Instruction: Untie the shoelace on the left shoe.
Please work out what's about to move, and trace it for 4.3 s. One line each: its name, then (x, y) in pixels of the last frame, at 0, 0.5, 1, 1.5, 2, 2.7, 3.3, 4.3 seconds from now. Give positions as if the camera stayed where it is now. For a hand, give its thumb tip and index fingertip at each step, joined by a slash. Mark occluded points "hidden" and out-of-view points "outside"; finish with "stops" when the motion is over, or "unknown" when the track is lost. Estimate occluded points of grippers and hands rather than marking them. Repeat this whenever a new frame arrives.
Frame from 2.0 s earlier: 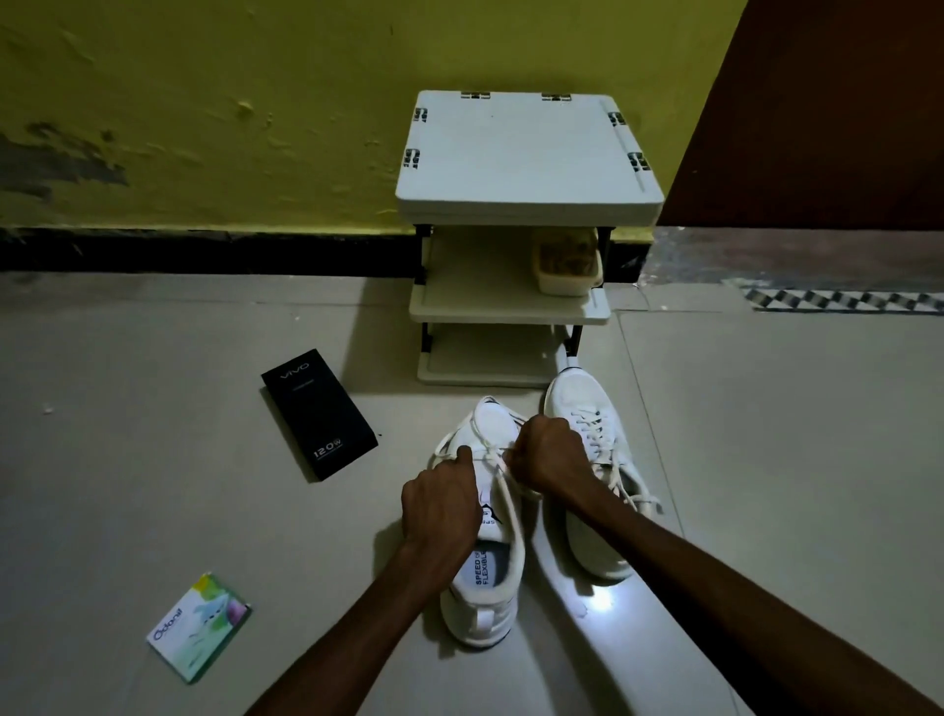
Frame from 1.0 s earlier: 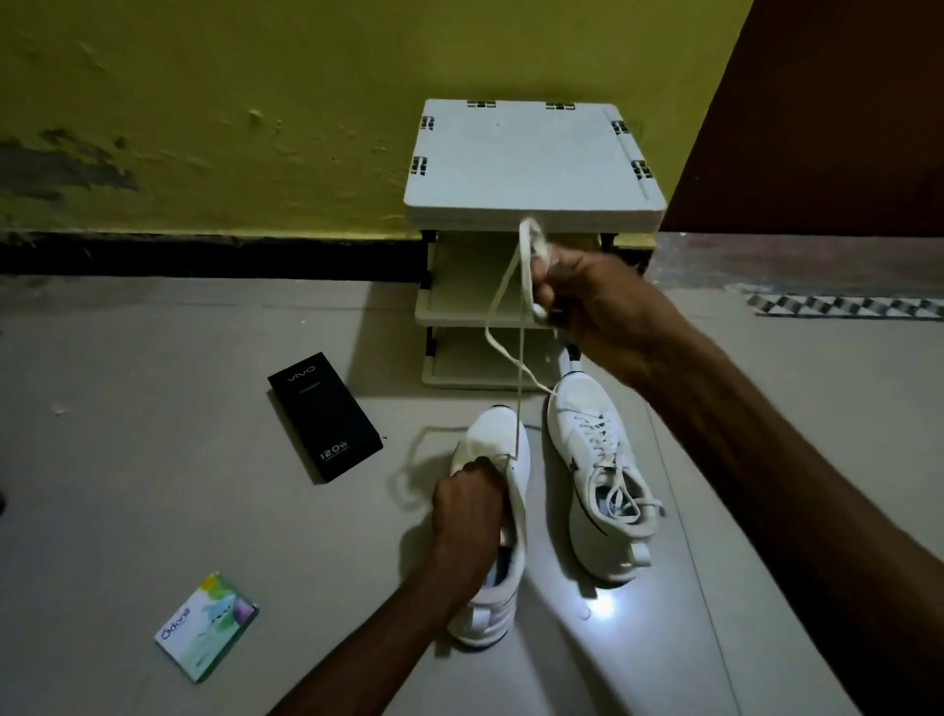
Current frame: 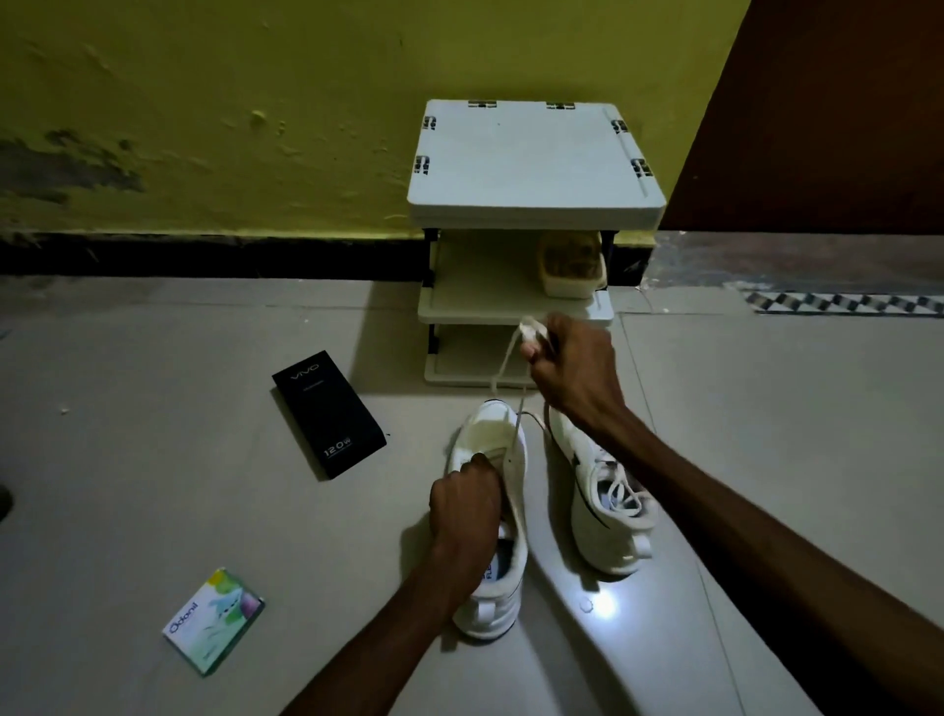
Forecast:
white shoelace: (525, 348) (513, 423) (504, 436) (519, 389) (541, 354) (611, 338) (607, 382) (767, 436)
left hand: (479, 472)/(479, 468) (474, 472)/(463, 453) (464, 463)/(454, 438) (466, 465)/(462, 445) (478, 433)/(470, 408) (609, 361)/(606, 374) (588, 371)/(597, 402) (727, 397)/(746, 391)
right hand: (529, 348)/(537, 358) (524, 428)/(530, 427) (524, 453)/(534, 440) (533, 398)/(545, 402) (544, 359)/(558, 370) (603, 344)/(591, 350) (606, 392)/(614, 406) (759, 444)/(756, 453)

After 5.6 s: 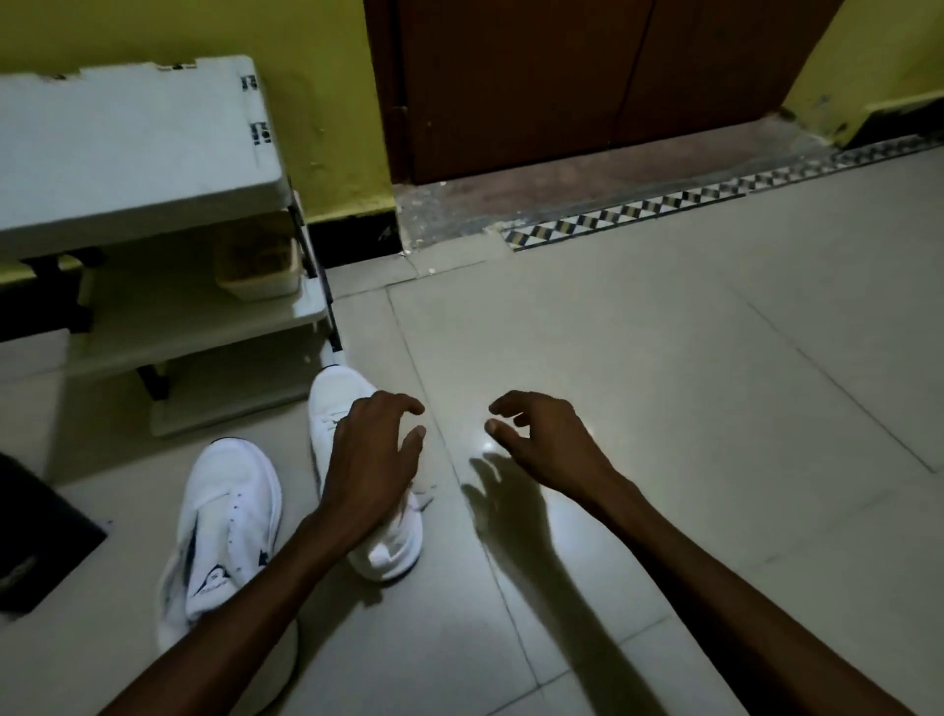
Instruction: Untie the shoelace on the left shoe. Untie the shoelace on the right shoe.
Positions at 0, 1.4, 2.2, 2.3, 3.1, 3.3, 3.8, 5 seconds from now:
white sneaker: (224, 576) (158, 533) (131, 540) stops
white sneaker: (364, 475) (309, 495) (313, 496) (314, 496) (317, 495) (319, 494) (318, 493) (306, 492)
white shoelace: (357, 476) (357, 476) (299, 505) (303, 504) (247, 462) (285, 467) (254, 482) (281, 460)
left hand: (417, 424)/(419, 410) (204, 466)/(210, 442) (281, 471)/(276, 486) (304, 478)/(291, 478) (178, 382)/(176, 387) (262, 456)/(247, 454) (190, 424)/(204, 463) (253, 497)/(219, 459)
right hand: (489, 420)/(492, 401) (233, 535)/(279, 456) (300, 510)/(330, 491) (298, 514)/(331, 497) (324, 515)/(342, 509) (316, 511)/(339, 508) (319, 512)/(339, 505) (288, 480)/(311, 481)

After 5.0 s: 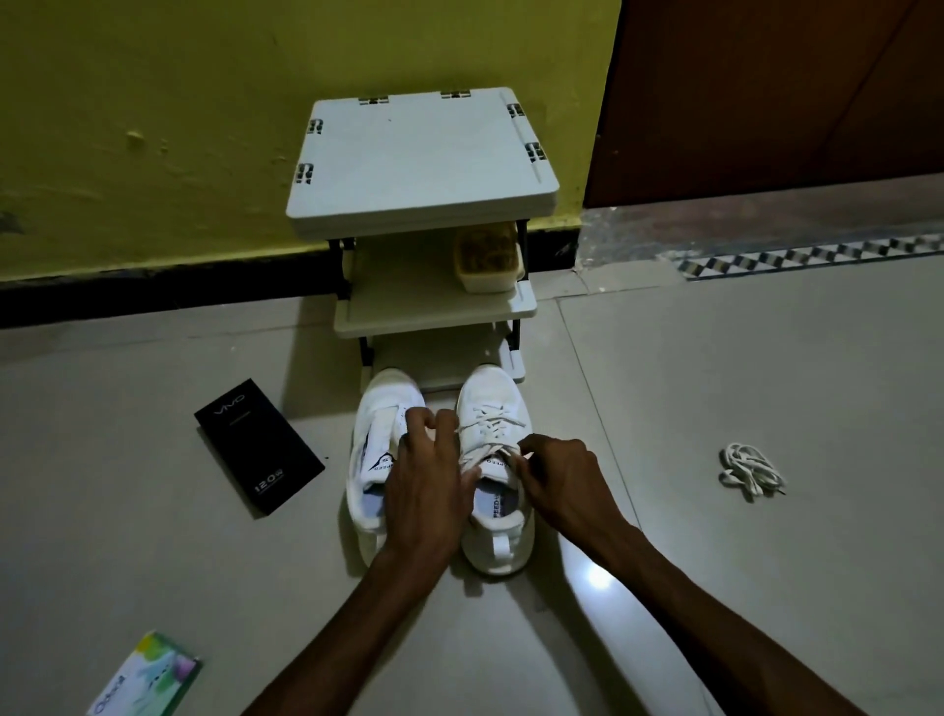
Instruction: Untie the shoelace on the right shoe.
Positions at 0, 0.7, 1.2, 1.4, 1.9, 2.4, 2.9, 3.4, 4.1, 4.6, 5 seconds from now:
left hand: (475, 460)/(453, 421) (486, 482)/(491, 465) (504, 436)/(489, 461) (475, 426)/(478, 442) (456, 455)/(432, 430) (459, 387)/(464, 405) (511, 357)/(496, 358) (476, 448)/(478, 435) (489, 435)/(495, 450) (504, 401)/(496, 444) (447, 377)/(454, 413)
right hand: (505, 452)/(517, 459) (510, 469)/(522, 477) (510, 468)/(517, 474) (512, 469)/(515, 475) (510, 468)/(512, 473) (526, 467)/(527, 479) (504, 473)/(525, 491) (512, 453)/(534, 485) (518, 467)/(524, 484) (516, 469)/(519, 482) (509, 465)/(514, 476)

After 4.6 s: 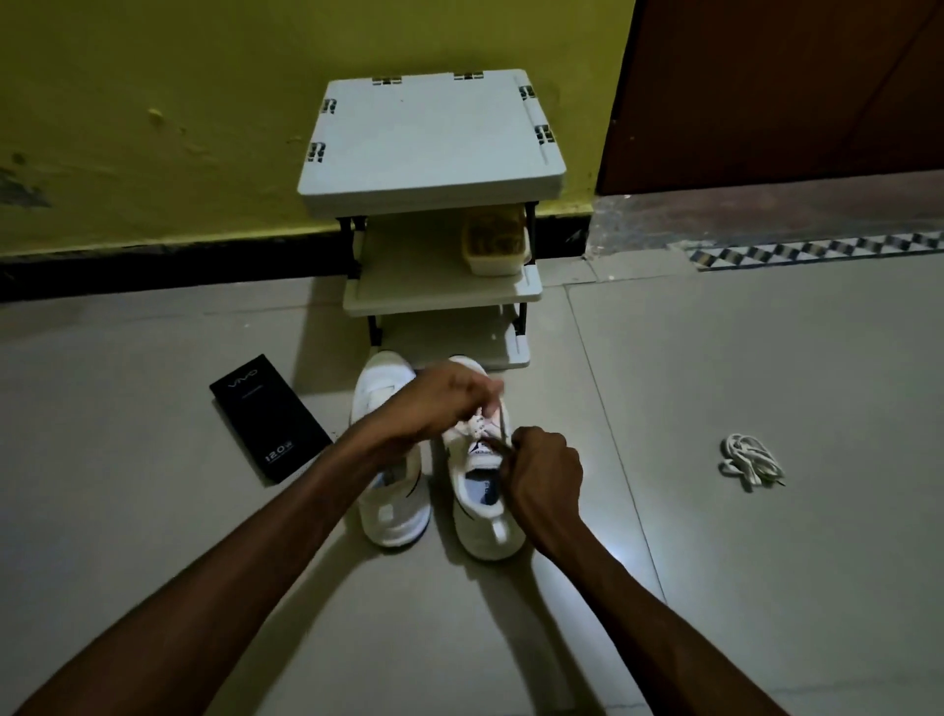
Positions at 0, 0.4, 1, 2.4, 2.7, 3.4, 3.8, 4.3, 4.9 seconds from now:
white sneaker: (481, 459) (478, 454) (481, 454) (506, 457) stops
white shoelace: (482, 425) (473, 409) (468, 418) (502, 419) (499, 418) (504, 414) (489, 417) (490, 423) (514, 410)
left hand: (502, 380)/(493, 421) (447, 354)/(453, 388) (409, 382)/(425, 388) (477, 427)/(449, 388) (490, 429)/(470, 389) (489, 428)/(469, 389) (490, 431)/(469, 394) (493, 430)/(467, 399) (487, 438)/(469, 412)
right hand: (514, 449)/(516, 461) (507, 444)/(512, 455) (514, 443)/(519, 436) (540, 434)/(556, 461) (509, 429)/(520, 406) (531, 407)/(531, 388) (506, 431)/(517, 425) (488, 433)/(492, 420) (553, 363)/(564, 377)

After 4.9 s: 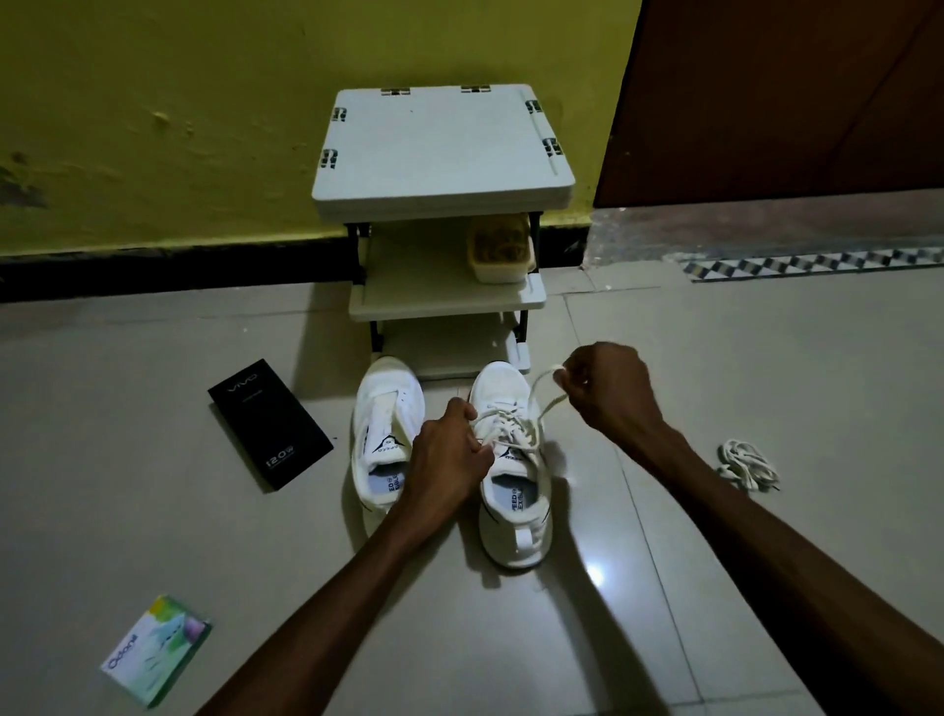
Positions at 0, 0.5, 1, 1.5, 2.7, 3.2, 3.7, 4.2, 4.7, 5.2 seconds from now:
white shoelace: (522, 415) (492, 422) (493, 429) (521, 421) (518, 414) (517, 407) (517, 419) (509, 424) (498, 420) (493, 423)
left hand: (495, 443)/(476, 417) (499, 440)/(481, 429) (499, 431)/(492, 426) (491, 444)/(509, 420) (485, 366)/(491, 386) (505, 357)/(515, 398) (500, 411)/(446, 361) (483, 444)/(451, 400) (492, 426)/(485, 441) (482, 433)/(478, 448)
right hand: (561, 369)/(571, 383) (499, 437)/(511, 432) (500, 436)/(515, 421) (539, 414)/(551, 415) (527, 444)/(546, 468) (522, 446)/(541, 464) (514, 439)/(535, 460) (542, 450)/(562, 473) (500, 440)/(513, 433) (502, 447)/(511, 429)

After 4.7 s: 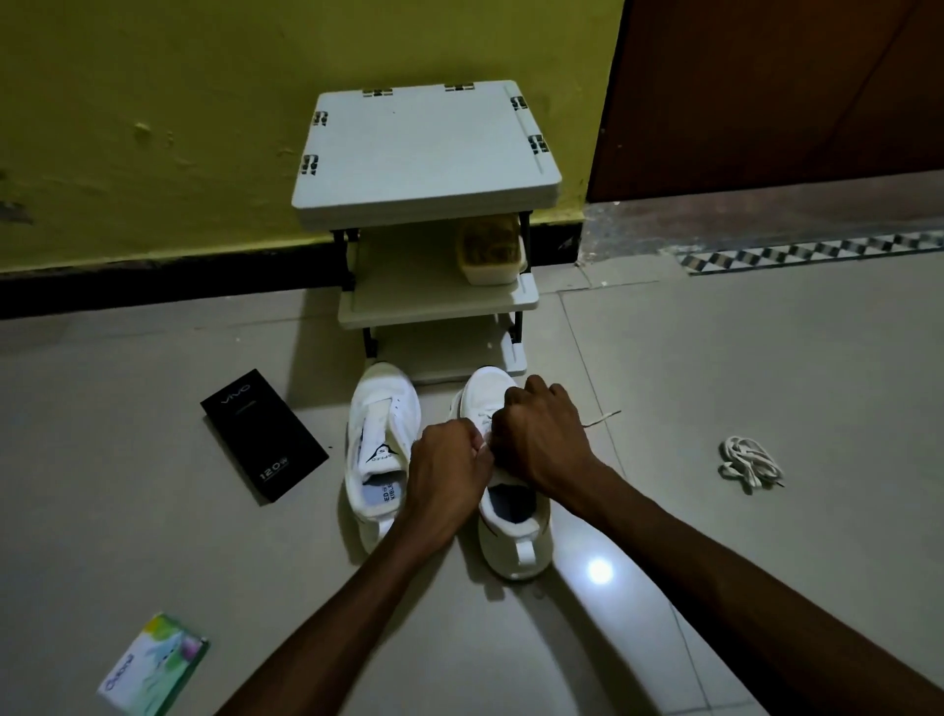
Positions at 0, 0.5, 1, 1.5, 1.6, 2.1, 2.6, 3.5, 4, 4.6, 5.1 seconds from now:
white shoelace: (493, 425) (488, 429) (488, 433) (508, 414) (522, 415) (492, 433) (530, 406) (526, 411) (524, 424) (524, 422) (500, 405)
left hand: (486, 432)/(479, 448) (476, 440)/(472, 455) (484, 440)/(475, 460) (480, 449)/(468, 460) (480, 452)/(466, 464) (489, 443)/(474, 458) (489, 448)/(479, 454) (488, 449)/(483, 440) (497, 458)/(513, 428) (519, 406)/(506, 425) (477, 340)/(488, 360)
right hand: (495, 446)/(508, 438) (498, 453)/(506, 434) (493, 432)/(496, 418) (544, 381)/(549, 377) (584, 365)/(589, 365) (496, 438)/(506, 429) (566, 362)/(569, 381) (534, 385)/(531, 365) (540, 447)/(557, 471) (535, 456)/(547, 475) (535, 460)/(539, 472)

